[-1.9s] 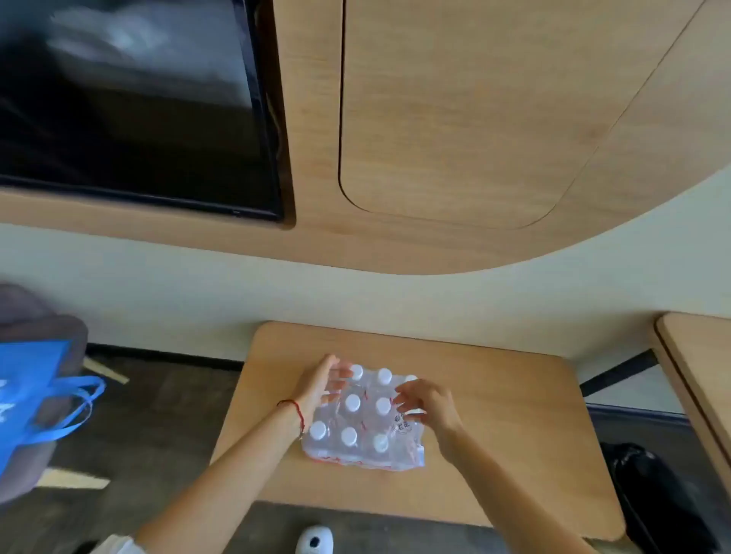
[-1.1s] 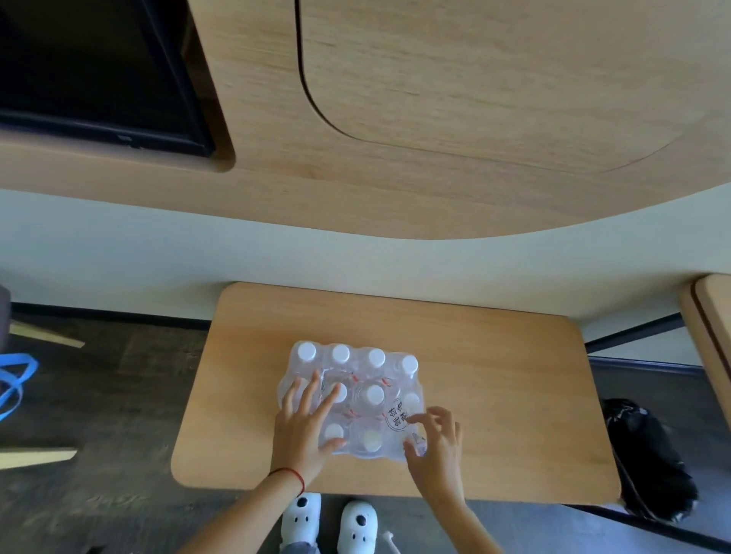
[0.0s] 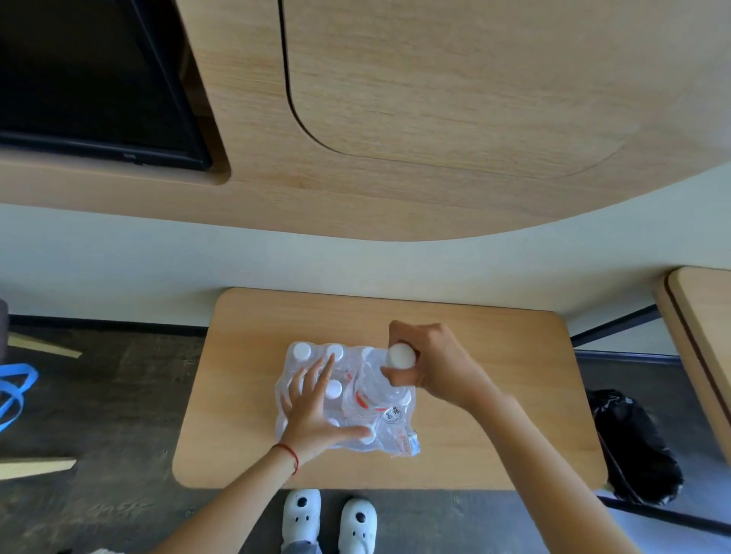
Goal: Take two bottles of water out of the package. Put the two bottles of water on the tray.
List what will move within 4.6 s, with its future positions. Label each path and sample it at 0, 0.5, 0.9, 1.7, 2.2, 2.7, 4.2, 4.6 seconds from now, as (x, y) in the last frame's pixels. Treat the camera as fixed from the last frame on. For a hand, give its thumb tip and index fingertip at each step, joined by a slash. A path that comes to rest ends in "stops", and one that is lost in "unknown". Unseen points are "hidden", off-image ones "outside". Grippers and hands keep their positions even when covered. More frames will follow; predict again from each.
clear water bottle with white cap and red label: (378, 386) (330, 383) (304, 378) (310, 378) (495, 406) outside outside outside
clear water bottle with white cap and red label: (333, 394) (337, 397) (339, 399) (407, 374) (616, 457) outside outside outside
left hand: (373, 433)/(338, 356) (356, 395)/(349, 354) (330, 388)/(325, 347) (339, 387)/(337, 351) (525, 426)/(530, 375) outside outside outside
right hand: (387, 371)/(408, 356) (377, 334)/(364, 337) (324, 404)/(329, 374) (444, 320)/(427, 326) (706, 379)/(639, 381) outside outside outside

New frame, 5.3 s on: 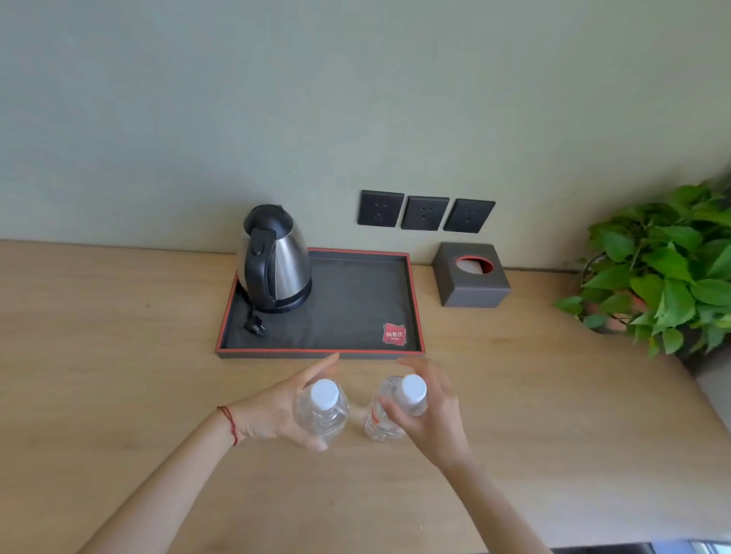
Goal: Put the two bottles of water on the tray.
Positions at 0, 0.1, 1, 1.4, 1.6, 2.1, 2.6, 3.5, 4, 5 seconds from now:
clear water bottle with white cap and red label: (321, 411) (324, 409) (322, 408) (322, 406) (320, 404) (322, 406) (315, 395) (355, 247) (347, 241) (358, 233)
clear water bottle with white cap and red label: (394, 409) (394, 407) (390, 273) (380, 242) (382, 240) stops
left hand: (334, 445)/(343, 353) (351, 437)/(359, 358) (345, 406)/(341, 403) (346, 404)/(338, 401) (348, 401)/(338, 399) (349, 401)/(340, 401) (340, 382)/(330, 376) (377, 229)/(366, 207) (358, 197)/(341, 192) (370, 209)/(357, 204)
right hand: (379, 398)/(395, 374) (382, 397)/(404, 375) (397, 246)/(400, 240) (394, 218)/(387, 208) (395, 214)/(393, 202) (390, 207)/(389, 199) (392, 218)/(383, 192) (397, 209)/(382, 199) stops

